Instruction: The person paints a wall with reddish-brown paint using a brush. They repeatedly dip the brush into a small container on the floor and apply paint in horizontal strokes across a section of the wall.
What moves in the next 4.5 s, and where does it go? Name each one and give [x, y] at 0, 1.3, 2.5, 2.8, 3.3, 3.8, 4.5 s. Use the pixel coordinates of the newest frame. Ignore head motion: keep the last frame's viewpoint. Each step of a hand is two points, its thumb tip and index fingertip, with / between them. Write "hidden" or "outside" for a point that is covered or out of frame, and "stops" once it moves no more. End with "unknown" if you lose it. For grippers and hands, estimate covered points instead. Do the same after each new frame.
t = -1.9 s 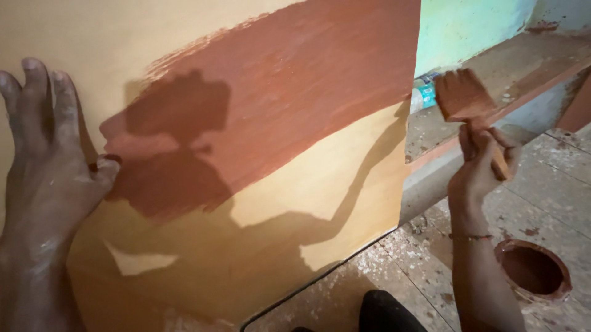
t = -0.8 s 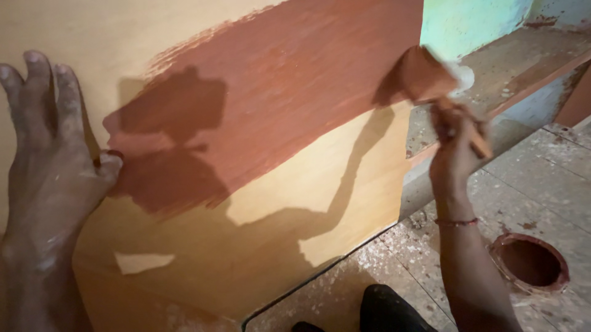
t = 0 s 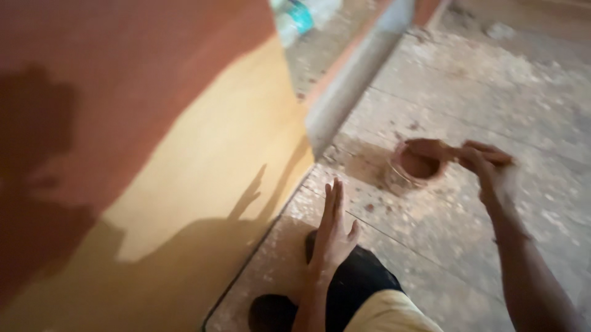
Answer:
paintbrush with wooden handle: [447, 152] [460, 177] [226, 162] [272, 117] [185, 217] [299, 79] [268, 114]
left hand: [355, 222]/[337, 180] [377, 244]/[362, 207] [123, 290]/[40, 294] [122, 286]/[38, 289] [112, 293]/[30, 294] [113, 291]/[18, 293] [90, 300]/outside
right hand: [468, 150]/[465, 148] [477, 180]/[475, 173] [262, 170]/[258, 168] [296, 132]/[293, 131] [223, 235]/[220, 231] [309, 104]/[309, 102] [291, 130]/[285, 130]

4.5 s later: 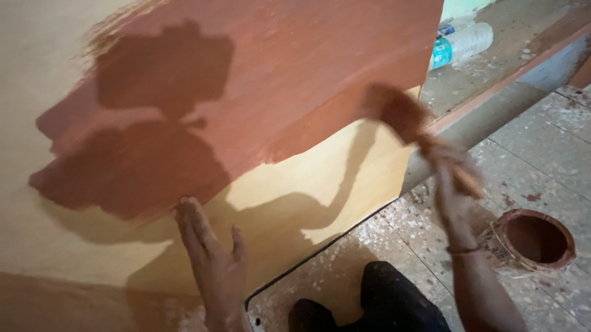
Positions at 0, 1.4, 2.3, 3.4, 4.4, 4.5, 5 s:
paintbrush with wooden handle: [417, 134] [413, 141] [439, 139] [280, 211] [218, 259] [227, 236] [289, 196]
left hand: [235, 227]/[192, 198] [243, 227]/[206, 192] [223, 224]/[184, 191] [181, 235]/[125, 205] [150, 232]/[98, 200] [151, 234]/[96, 203] [157, 234]/[100, 201]
right hand: [435, 156]/[428, 153] [419, 159]/[419, 156] [452, 153]/[452, 157] [298, 233]/[294, 230] [249, 271]/[239, 264] [256, 254]/[247, 251] [295, 235]/[288, 234]

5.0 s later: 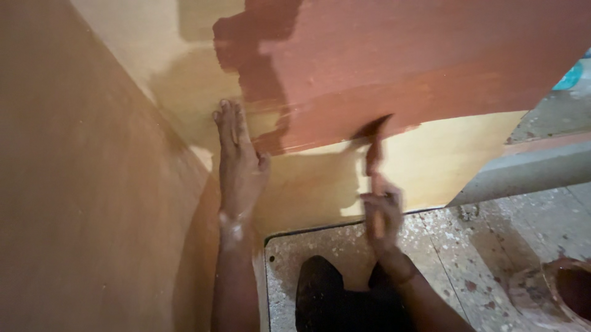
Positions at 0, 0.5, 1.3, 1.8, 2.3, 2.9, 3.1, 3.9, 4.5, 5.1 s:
paintbrush with wooden handle: [374, 166] [396, 160] [427, 141] [438, 123] outside [485, 89] outside outside [429, 126] [447, 111]
left hand: [257, 151]/[235, 102] [261, 146]/[239, 96] [301, 133]/[287, 88] [337, 129]/[324, 79] [345, 121]/[328, 65] [359, 119]/[346, 58] [350, 115]/[339, 57] [360, 130]/[353, 75] [364, 133]/[350, 83] [354, 128]/[342, 81]
right hand: [365, 203]/[359, 199] [399, 186]/[397, 184] [436, 170]/[435, 163] [454, 157]/[455, 147] [572, 129]/[571, 125] [503, 118]/[499, 116] outside outside/[590, 133] [462, 147]/[457, 145] [453, 142]/[452, 139]

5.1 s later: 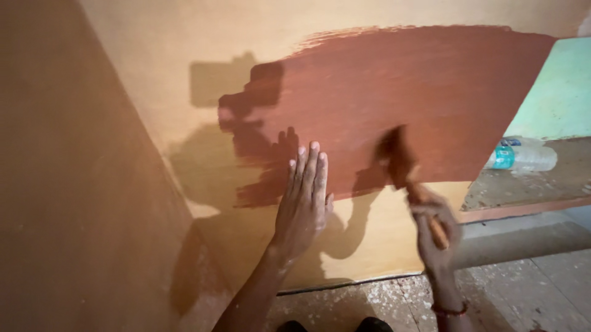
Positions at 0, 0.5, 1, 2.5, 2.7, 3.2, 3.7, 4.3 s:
paintbrush with wooden handle: [409, 183] [461, 195] [363, 228] [513, 234] [477, 223] [483, 292] outside outside
left hand: [331, 192]/[321, 154] [321, 199]/[311, 162] [331, 204]/[321, 164] [335, 216]/[323, 176] [339, 220]/[328, 180] [413, 260]/[402, 222] outside outside
right hand: [416, 209]/[415, 207] [460, 218]/[455, 216] [380, 256]/[378, 256] [522, 253]/[514, 244] [492, 241]/[481, 230] [534, 322]/[513, 309] outside outside

